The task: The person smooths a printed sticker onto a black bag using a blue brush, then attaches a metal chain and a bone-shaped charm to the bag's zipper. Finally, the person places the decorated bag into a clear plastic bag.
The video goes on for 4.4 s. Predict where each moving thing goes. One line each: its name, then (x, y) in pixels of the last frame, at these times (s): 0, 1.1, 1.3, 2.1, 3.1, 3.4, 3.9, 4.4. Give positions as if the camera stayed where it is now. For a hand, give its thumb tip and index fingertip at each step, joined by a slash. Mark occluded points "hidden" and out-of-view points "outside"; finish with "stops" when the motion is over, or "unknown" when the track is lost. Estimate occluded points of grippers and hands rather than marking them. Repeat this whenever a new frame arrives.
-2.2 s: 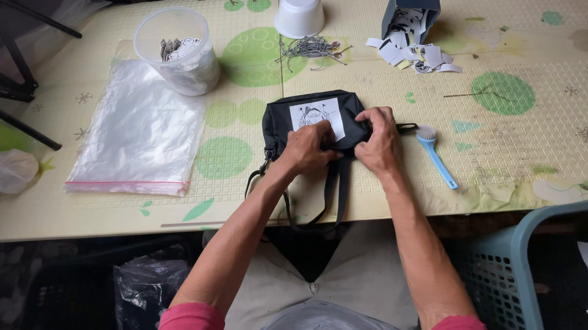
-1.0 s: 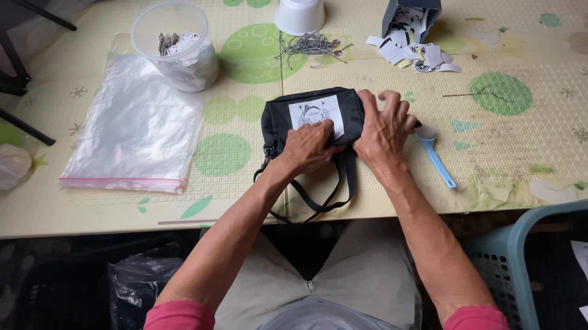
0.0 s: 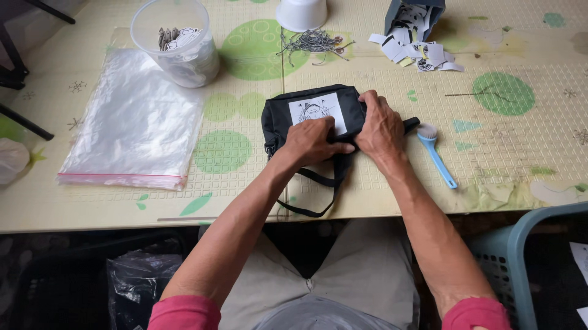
left hand: (349, 148)/(330, 137) (354, 145)/(329, 140) (343, 145)/(330, 137) (342, 143)/(335, 138) (344, 141)/(334, 135) (346, 142)/(331, 136) (345, 139)/(336, 136) (327, 135)/(333, 136)
right hand: (364, 126)/(361, 98) (358, 133)/(367, 107) (363, 130)/(368, 108) (360, 136)/(370, 103) (370, 132)/(371, 110) (368, 135)/(367, 111) (369, 130)/(373, 107) (366, 125)/(372, 115)

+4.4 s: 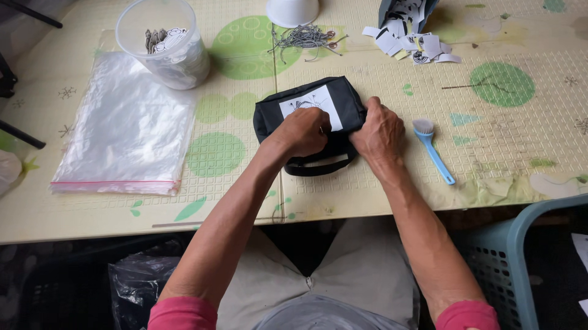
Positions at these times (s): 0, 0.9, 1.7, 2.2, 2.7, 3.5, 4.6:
left hand: (321, 134)/(328, 134) (330, 130)/(324, 139) (289, 82)/(324, 127) (314, 106)/(322, 131) (296, 167)/(299, 159) (299, 168)/(300, 148) (304, 155)/(307, 139)
right hand: (360, 122)/(366, 111) (344, 144)/(347, 141) (289, 166)/(294, 158) (298, 162)/(307, 153) (309, 164)/(313, 156) (344, 144)/(348, 137) (334, 136)/(337, 119)

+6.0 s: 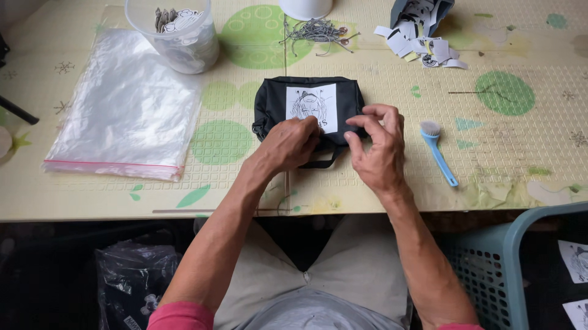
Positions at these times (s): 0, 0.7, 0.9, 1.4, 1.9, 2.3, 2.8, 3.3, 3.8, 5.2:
left hand: (316, 141)/(313, 135) (315, 148)/(317, 138) (315, 145)/(315, 139) (323, 146)/(328, 133) (326, 141)/(325, 135) (324, 141)/(330, 138) (328, 143)/(327, 137) (325, 138)/(329, 137) (322, 141)/(329, 136) (316, 143)/(322, 136)
right hand: (349, 132)/(351, 121) (325, 142)/(327, 144) (332, 147)/(335, 144) (356, 143)/(370, 129) (347, 143)/(365, 121) (352, 137)/(365, 102) (355, 133)/(368, 111) (357, 138)/(369, 109) (363, 137)/(371, 111) (339, 144)/(340, 138)

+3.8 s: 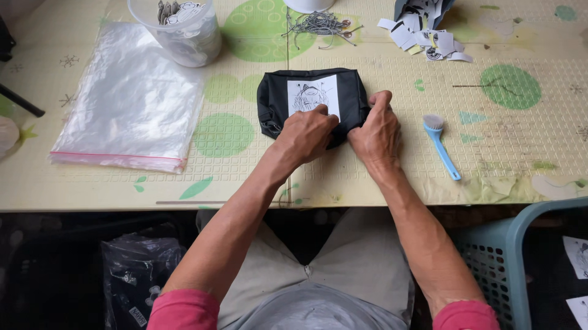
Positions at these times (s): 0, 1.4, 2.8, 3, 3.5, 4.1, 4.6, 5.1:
left hand: (324, 134)/(331, 130) (318, 137)/(325, 129) (328, 142)/(329, 135) (329, 145)/(334, 138) (340, 141)/(342, 135) (340, 142)/(340, 139) (339, 141)/(340, 140) (335, 145)/(339, 142)
right hand: (365, 129)/(373, 103) (341, 137)/(342, 130) (346, 138)/(351, 125) (354, 138)/(359, 125) (357, 139)/(362, 133) (363, 136)/(374, 130) (356, 138)/(369, 135) (361, 135)/(369, 138)

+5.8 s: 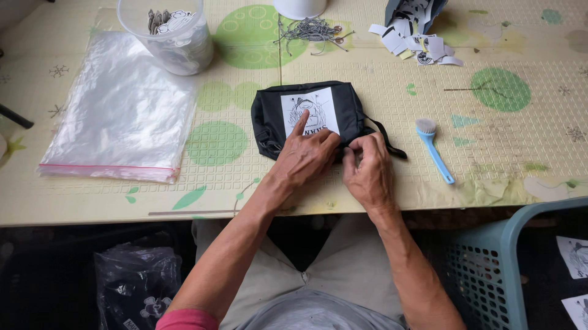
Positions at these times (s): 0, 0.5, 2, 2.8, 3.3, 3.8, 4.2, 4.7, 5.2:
small metal ball chain: hidden hidden hidden hidden hidden hidden hidden (320, 26) (303, 50)
left hand: (332, 149)/(332, 146) (334, 160)/(324, 147) (294, 128)/(283, 103) (291, 142)/(291, 117) (285, 140)/(287, 114) (310, 109)/(297, 85) (310, 75)/(306, 81) (295, 42)/(294, 51) (299, 47)/(295, 45)
right hand: (347, 148)/(353, 148) (351, 141)/(356, 146) (317, 117)/(325, 88) (320, 111)/(328, 87) (306, 135)/(325, 93) (335, 78)/(339, 63) (323, 32)/(328, 29) (326, 14)/(336, 8) (305, 50)/(313, 30)

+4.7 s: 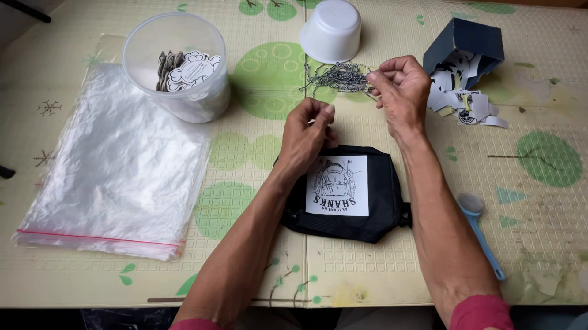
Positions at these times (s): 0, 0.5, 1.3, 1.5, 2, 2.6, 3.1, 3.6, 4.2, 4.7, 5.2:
small metal ball chain: (360, 86) (341, 117) (339, 132) (339, 130) (331, 118) (327, 119) (323, 119) (322, 121) (318, 126) (321, 126) (348, 142)
left hand: (332, 106)/(329, 115) (337, 114)/(332, 111) (334, 127)/(332, 114) (336, 123)/(328, 112) (324, 111)/(317, 101) (322, 111)/(315, 99) (327, 112)/(313, 105) (322, 112)/(307, 106) (317, 117)/(302, 110) (320, 121)/(304, 104) (351, 135)/(339, 121)
right hand: (369, 74)/(382, 69) (343, 116)/(355, 94) (337, 125)/(348, 106) (335, 122)/(347, 105) (330, 118)/(332, 109) (325, 117)/(326, 110) (321, 126)/(323, 112) (325, 122)/(323, 110) (322, 126)/(318, 116) (326, 130)/(322, 120) (349, 150)/(346, 139)

